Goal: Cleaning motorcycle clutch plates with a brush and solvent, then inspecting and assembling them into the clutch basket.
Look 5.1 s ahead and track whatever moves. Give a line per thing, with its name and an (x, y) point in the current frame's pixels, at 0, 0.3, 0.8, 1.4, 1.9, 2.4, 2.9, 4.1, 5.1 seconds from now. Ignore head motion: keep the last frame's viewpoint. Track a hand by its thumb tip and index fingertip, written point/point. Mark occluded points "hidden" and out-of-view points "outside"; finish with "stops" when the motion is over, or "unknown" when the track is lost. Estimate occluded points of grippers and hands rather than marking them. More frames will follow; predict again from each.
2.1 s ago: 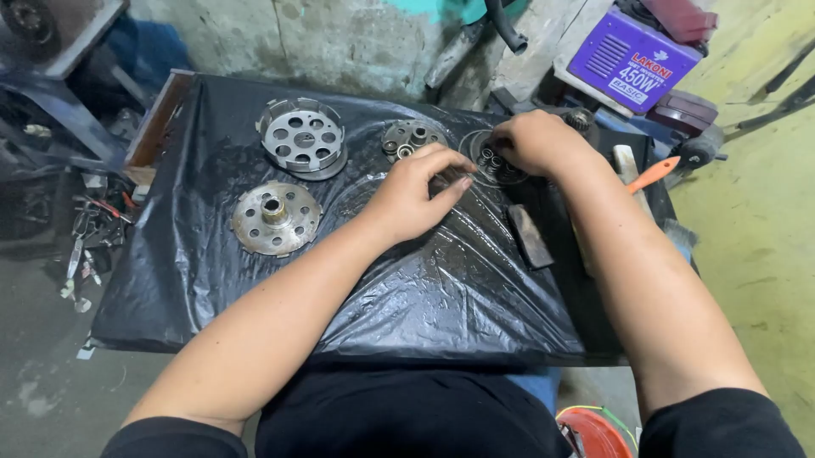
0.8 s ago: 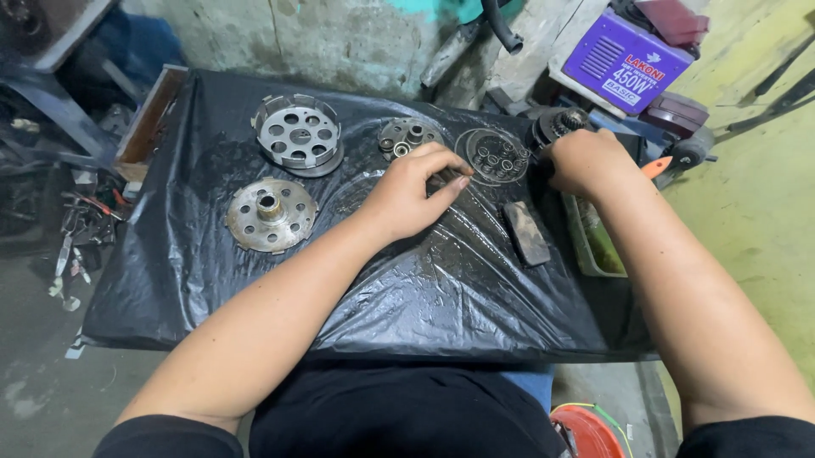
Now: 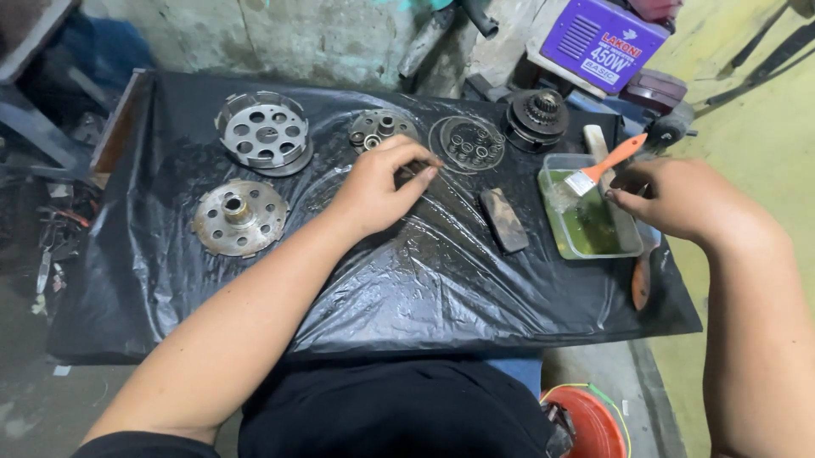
small metal coil spring: (418, 167) (417, 168) (417, 168) (417, 169) (416, 170) (417, 169) (417, 169) (427, 144) (438, 150)
left hand: (433, 172)/(438, 166) (432, 173)/(437, 166) (433, 173)/(437, 168) (432, 174)/(435, 168) (431, 175)/(434, 169) (432, 175)/(436, 170) (432, 174)/(436, 170) (423, 151)/(431, 133) (429, 155)/(434, 136)
right hand: (617, 196)/(621, 190) (599, 223)/(600, 191) (605, 203)/(601, 199) (601, 204)/(599, 202) (599, 227)/(609, 206) (610, 214)/(616, 173) (593, 212)/(598, 172) (425, 156)/(439, 145) (445, 163)/(448, 148)

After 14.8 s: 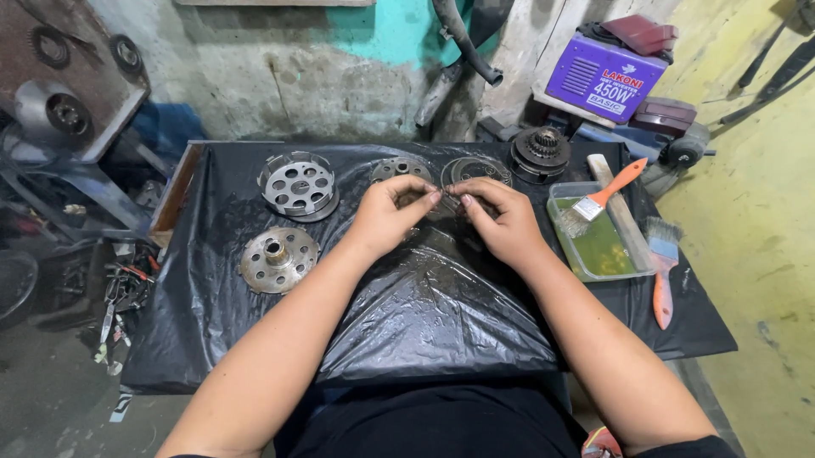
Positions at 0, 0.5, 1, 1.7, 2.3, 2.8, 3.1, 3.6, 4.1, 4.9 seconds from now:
small metal coil spring: (446, 193) (429, 189) (433, 190) (443, 200) (451, 211) (454, 213) (456, 213) (452, 205) stops
left hand: (436, 197)/(434, 191) (423, 182)/(425, 182) (426, 186)/(428, 184) (438, 198)/(434, 185) (441, 208)/(442, 197) (440, 207)/(450, 199) (444, 209)/(450, 200) (444, 211)/(445, 192) (447, 212)/(446, 189) (442, 205)/(448, 191)
right hand: (463, 196)/(453, 191) (469, 194)/(463, 182) (459, 202)/(458, 181) (445, 215)/(446, 187) (441, 232)/(453, 212) (445, 226)/(462, 223) (443, 227)/(463, 226) (444, 221)/(457, 201) (450, 216)/(457, 199) (453, 217)/(462, 207)

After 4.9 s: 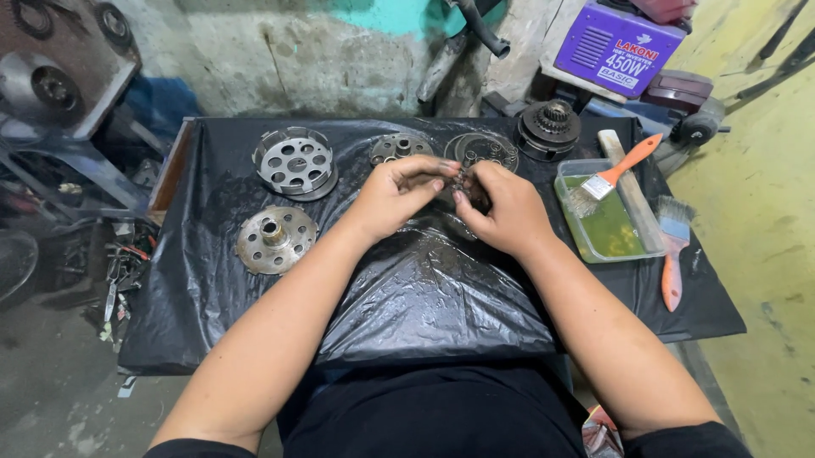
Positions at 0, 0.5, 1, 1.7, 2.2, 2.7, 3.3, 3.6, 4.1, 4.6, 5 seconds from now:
right hand: (458, 197)/(468, 186) (453, 203)/(474, 198) (451, 204)/(469, 195) (453, 203)/(464, 198) (453, 197)/(465, 205) (456, 193)/(470, 205) (458, 191)/(475, 204) (454, 195)/(471, 201) (451, 203)/(461, 183) (457, 184)/(458, 173) (459, 180)/(459, 173)

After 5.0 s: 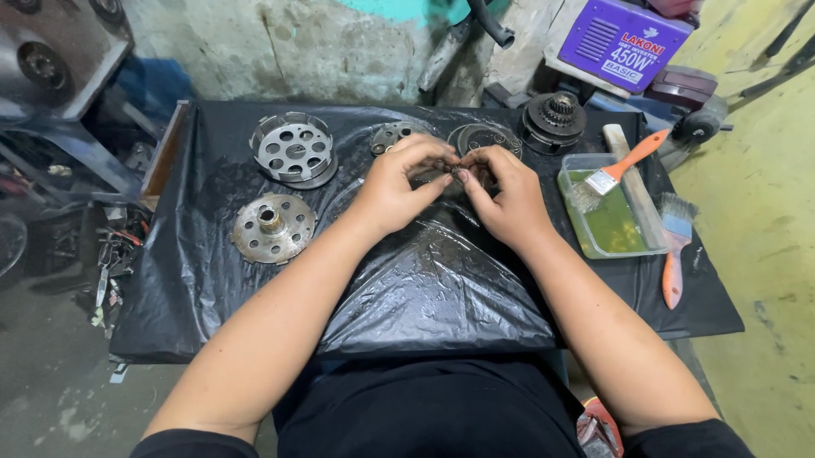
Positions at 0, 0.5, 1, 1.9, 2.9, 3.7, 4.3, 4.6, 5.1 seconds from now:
small metal coil spring: (456, 169) (453, 164) (420, 145) (429, 149) (434, 143) (444, 147) (447, 153) stops
small metal coil spring: hidden hidden hidden (517, 141) (474, 150) (463, 155) stops
left hand: (449, 177)/(449, 158) (443, 167)/(448, 148) (419, 152)/(426, 135) (429, 157)/(427, 137) (443, 154)/(439, 127) (444, 156)/(440, 128) (448, 164)/(443, 136) stops
right hand: (464, 172)/(465, 164) (465, 171)/(466, 165) (541, 126)/(534, 115) (529, 153)/(522, 135) (475, 168)/(474, 147) (465, 164)/(461, 137) (469, 167)/(465, 149) stops

